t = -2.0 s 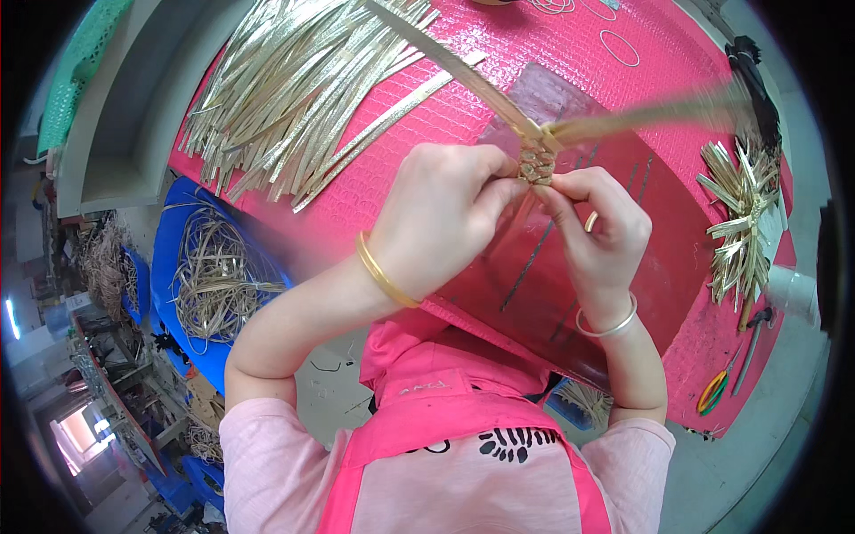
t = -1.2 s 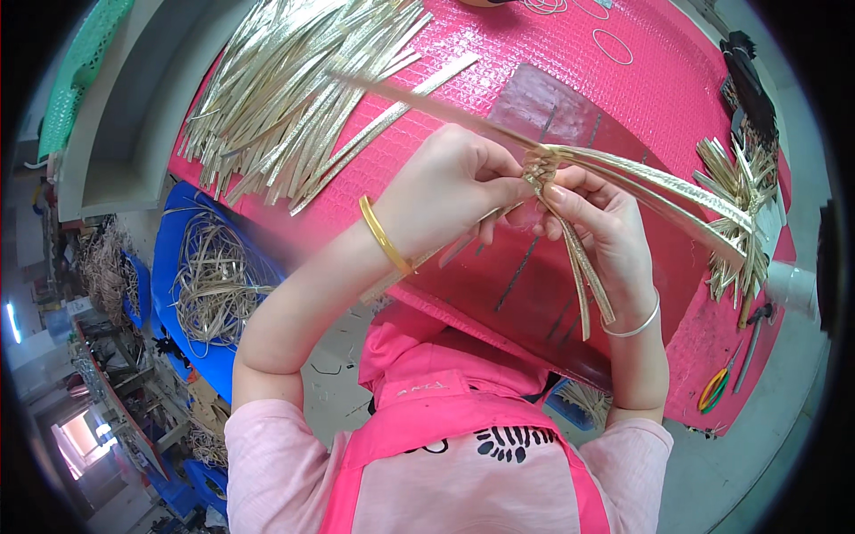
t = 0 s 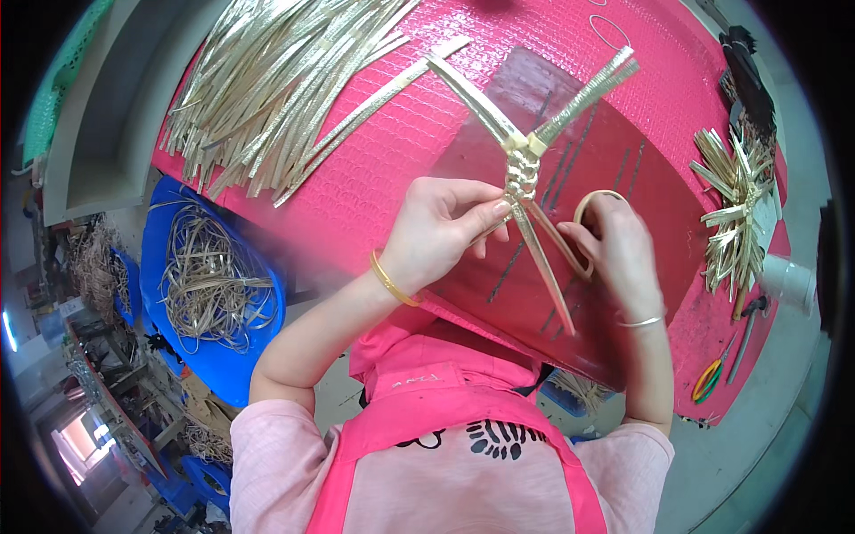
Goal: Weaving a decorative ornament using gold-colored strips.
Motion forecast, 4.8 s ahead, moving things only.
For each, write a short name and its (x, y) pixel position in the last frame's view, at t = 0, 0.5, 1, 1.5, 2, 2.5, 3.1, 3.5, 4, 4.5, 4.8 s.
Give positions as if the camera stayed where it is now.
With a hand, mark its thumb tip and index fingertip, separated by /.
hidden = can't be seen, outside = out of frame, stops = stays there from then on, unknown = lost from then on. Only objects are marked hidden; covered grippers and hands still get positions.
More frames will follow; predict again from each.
woven gold strip ornament: (521, 174) (563, 246) (531, 170) (545, 168) (570, 183) (597, 234) (538, 189) (534, 167) (518, 177) (502, 157) (521, 180)
roll of yellow tape: (596, 232) (624, 232) (680, 274) (610, 257) (599, 282) (601, 285) (602, 266) (656, 273) (598, 287) (598, 252) (593, 248)
left hand: (505, 207)/(512, 206) (540, 269)/(556, 265) (516, 207)/(525, 201) (531, 204)/(544, 196) (545, 217)/(571, 202) (540, 232)/(558, 218) (526, 222)/(530, 210) (522, 195)/(524, 196) (512, 280)/(517, 269) (486, 184)/(494, 191) (492, 204)/(504, 208)
right hand: (578, 215)/(602, 219) (618, 232)/(627, 220) (619, 228)/(619, 236) (545, 211)/(546, 216) (548, 234)/(545, 215) (562, 261)/(580, 222) (542, 221)/(551, 228) (684, 266)/(663, 251) (538, 281)/(547, 235) (548, 209)/(535, 220) (536, 214)/(526, 229)

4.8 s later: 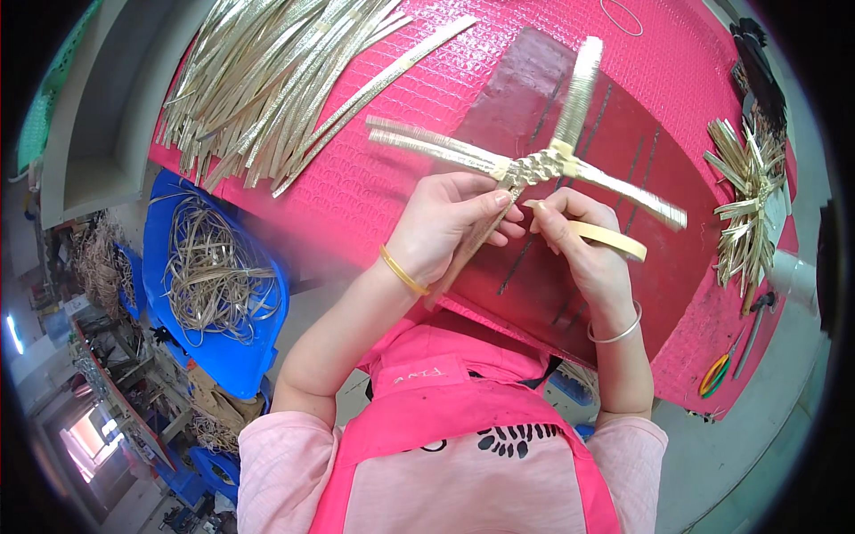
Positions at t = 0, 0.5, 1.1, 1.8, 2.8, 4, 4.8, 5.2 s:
woven gold strip ornament: (534, 167) (541, 179) (579, 229) (548, 180) (640, 198) (764, 196) stops
roll of yellow tape: (608, 240) (600, 224) (598, 238) (594, 258) hidden (593, 242) stops
bunch of gold strips for weaving: (366, 93) (366, 93) (366, 93) (366, 93) (366, 93) (545, 192) (532, 128) (536, 133)
left hand: (502, 191)/(514, 196) (512, 209)/(523, 202) (525, 207)/(521, 158) (513, 245)/(520, 205) (613, 233)/(618, 224) (364, 31)/(353, 34) (520, 119)/(512, 115) (531, 110)/(521, 121)
right hand: (549, 203)/(538, 219) (525, 206)/(525, 232) (560, 222)/(551, 208) (523, 221)/(540, 211) (632, 236)/(642, 205) (548, 184)/(544, 177) (557, 140)/(549, 128) (567, 152)/(557, 138)

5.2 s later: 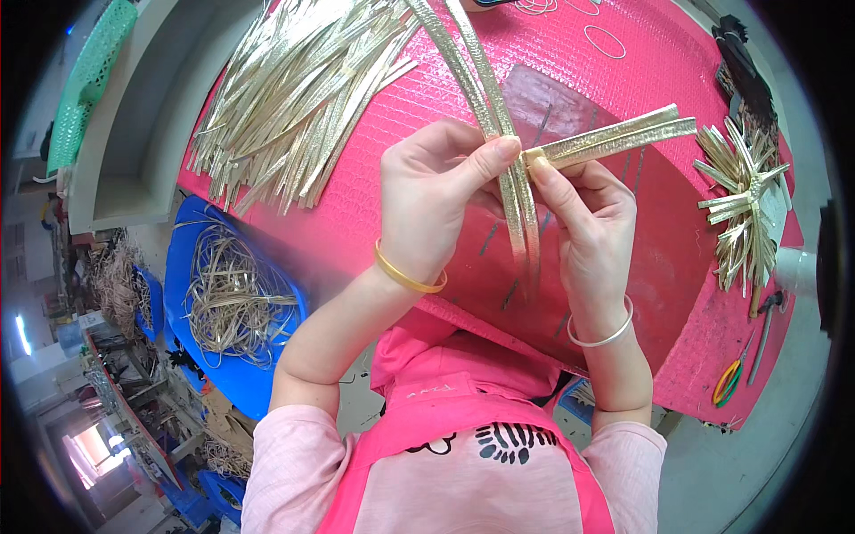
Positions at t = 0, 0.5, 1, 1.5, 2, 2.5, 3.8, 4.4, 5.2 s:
bunch of gold strips for weaving: (526, 160) (538, 163) (517, 147) (516, 141) (512, 131) (528, 131) (517, 150) (512, 167) (513, 136)
left hand: (508, 139)/(503, 149) (490, 157)/(512, 145) (507, 151)/(505, 138) (491, 148)/(488, 130) (512, 133)/(493, 152) (522, 140)/(514, 141) (505, 162)/(501, 147) (478, 173)/(482, 148) (501, 146)/(499, 147)
right hand: (542, 171)/(535, 161) (548, 172)/(531, 155) (539, 156)/(535, 160) (531, 140)/(511, 150) (529, 149)/(539, 136) (544, 149)/(535, 143) (522, 174)/(519, 154) (532, 183)/(517, 178) (524, 164)/(521, 152)

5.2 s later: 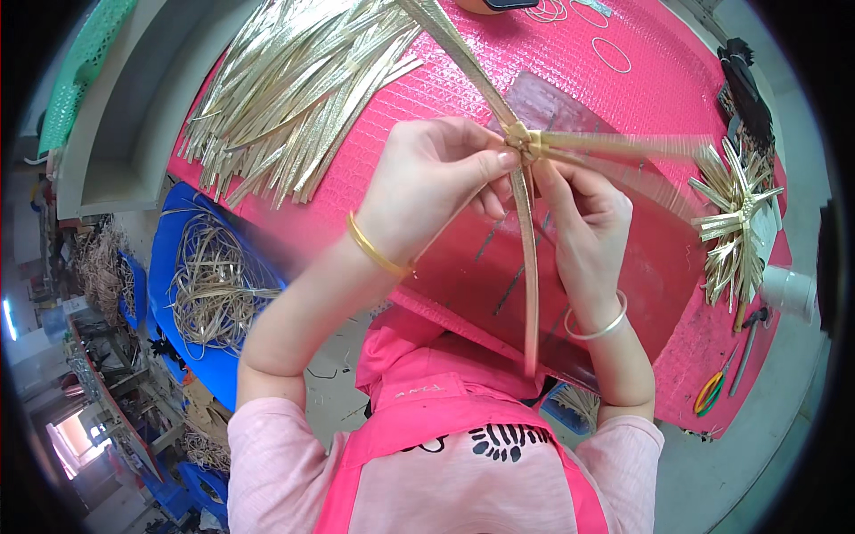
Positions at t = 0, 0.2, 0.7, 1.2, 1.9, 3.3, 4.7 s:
bunch of gold strips for weaving: (525, 146) (531, 152) (533, 176) (522, 170) (524, 164) (565, 172) (539, 162)
left hand: (512, 155)/(508, 155) (520, 162)/(515, 147) (500, 179)/(506, 157) (505, 183)/(509, 187) (508, 192)/(509, 183) (551, 202)/(550, 202) (523, 183)/(522, 187)
right hand: (532, 174)/(530, 162) (539, 175)/(533, 158) (533, 185)/(534, 186) (522, 182)/(519, 175) (538, 177)/(527, 172) (581, 145)/(560, 165) (542, 187)/(533, 172)

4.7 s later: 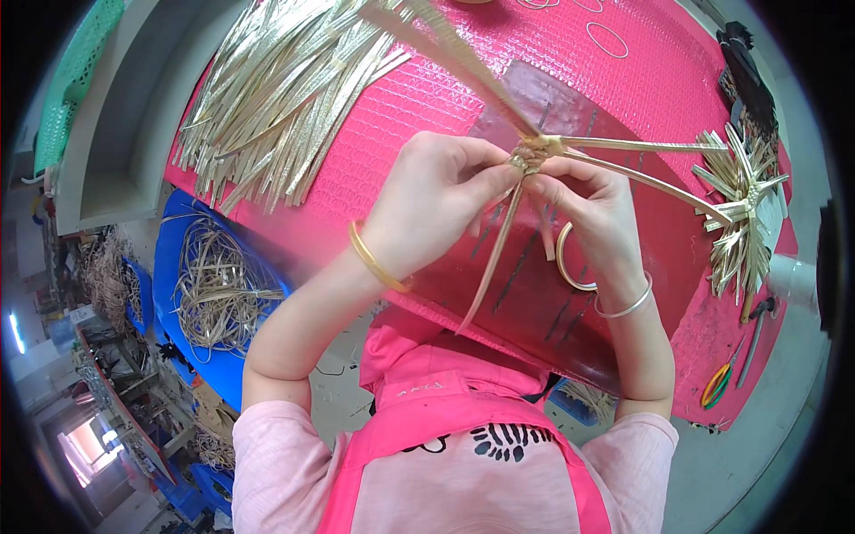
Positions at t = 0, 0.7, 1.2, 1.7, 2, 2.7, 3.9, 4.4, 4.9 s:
roll of yellow tape: (581, 255) (581, 255) (581, 255) (581, 255) (581, 255) (581, 255) (647, 255) (640, 273) (599, 251)
bunch of gold strips for weaving: (530, 156) (518, 146) (532, 147) (560, 147) (545, 151) (541, 163) (566, 258) (531, 169) (534, 179)
left hand: (513, 179)/(513, 182) (504, 180)/(510, 182) (503, 174)/(498, 164) (530, 144)/(532, 135) (527, 178)/(519, 188) (526, 201)/(526, 204) (539, 284)/(549, 285) (519, 198)/(523, 197) (519, 215)/(531, 203)
right hand: (534, 182)/(525, 166) (534, 182)/(522, 178) (546, 179)/(553, 166) (557, 166)/(549, 154) (554, 183)/(548, 184) (540, 186)/(536, 175) (606, 239)/(622, 224) (580, 261)/(583, 262) (535, 214)/(540, 212)

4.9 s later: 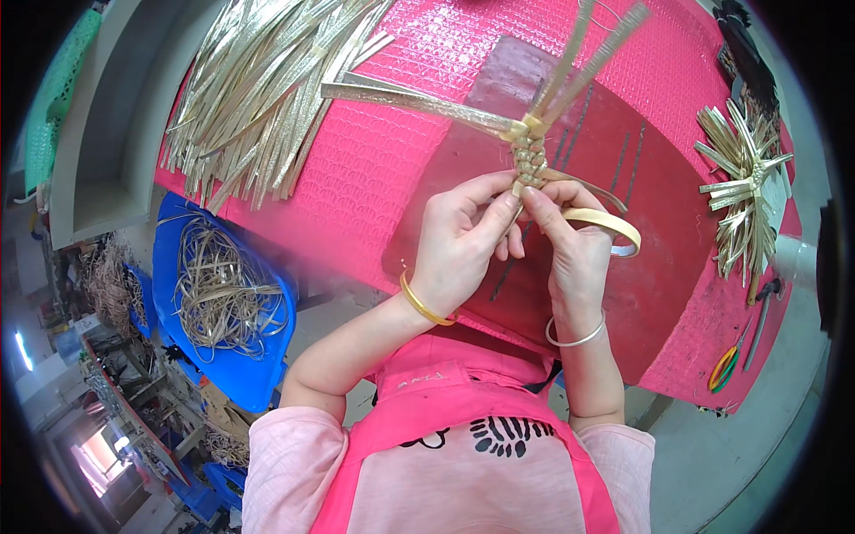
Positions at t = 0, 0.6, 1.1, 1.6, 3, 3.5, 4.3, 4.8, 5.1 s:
roll of yellow tape: (601, 232) (605, 255) (595, 267) (592, 255) (604, 274) (584, 269) (571, 256) (584, 257) (568, 251)
bunch of gold strips for weaving: (529, 158) (565, 171) (581, 216) (505, 178) (518, 180) (515, 181) (516, 187) (511, 195) (533, 229)
left hand: (514, 196)/(527, 183) (538, 213)/(540, 147) (532, 213)/(542, 210) (498, 212)/(504, 188) (488, 204)/(490, 204) (483, 208)/(501, 214) (497, 229)/(505, 216) (474, 215)/(499, 211) (494, 247)/(520, 207)
right hand: (531, 195)/(537, 192) (547, 222)/(540, 199) (557, 227)/(564, 196) (526, 208)/(524, 201) (552, 232)/(534, 225) (533, 231)/(532, 205) (509, 215)/(533, 203) (526, 229)/(531, 209) (521, 230)/(509, 226)

